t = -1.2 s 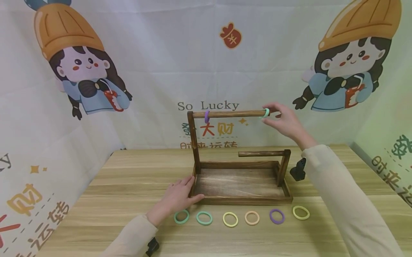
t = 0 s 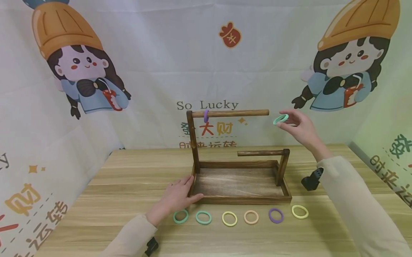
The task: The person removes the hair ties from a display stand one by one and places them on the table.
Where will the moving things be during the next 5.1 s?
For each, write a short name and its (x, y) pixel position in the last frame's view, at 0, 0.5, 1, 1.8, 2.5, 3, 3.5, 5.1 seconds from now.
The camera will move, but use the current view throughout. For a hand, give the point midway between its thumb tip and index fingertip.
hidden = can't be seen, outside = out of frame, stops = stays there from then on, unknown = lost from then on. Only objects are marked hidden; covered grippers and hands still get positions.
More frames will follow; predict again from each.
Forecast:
mint green hair tie: (281, 119) (287, 128) (292, 138) (303, 152) (310, 166) (314, 178) (318, 189) (321, 211)
right hand: (269, 119) (274, 129) (279, 138) (289, 149) (296, 163) (299, 174) (303, 183) (304, 202)

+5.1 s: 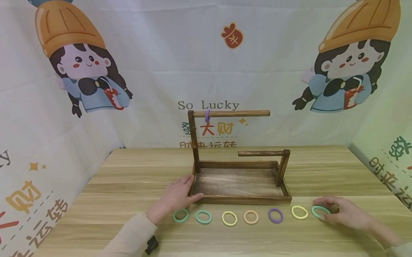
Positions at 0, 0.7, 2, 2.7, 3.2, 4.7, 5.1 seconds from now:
right hand: (304, 203) (301, 185) (279, 148) (251, 145) (237, 142) (210, 109) (204, 111)

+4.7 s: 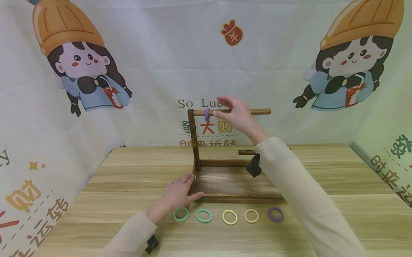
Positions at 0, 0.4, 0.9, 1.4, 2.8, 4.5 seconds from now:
purple hair tie: (207, 114) (207, 114) (207, 112) (207, 112) (223, 111) (257, 109)
right hand: (210, 107) (204, 110) (201, 112) (199, 115) (213, 113) (244, 111)

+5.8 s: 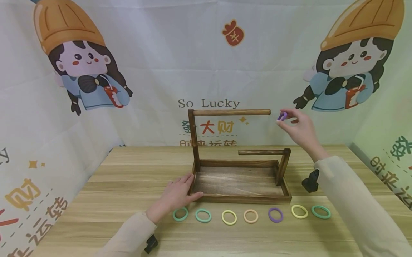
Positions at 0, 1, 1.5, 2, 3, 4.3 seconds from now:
purple hair tie: (283, 117) (298, 139) (309, 149) (318, 163) (333, 191) (339, 209)
right hand: (268, 116) (284, 136) (294, 148) (303, 159) (317, 185) (319, 195)

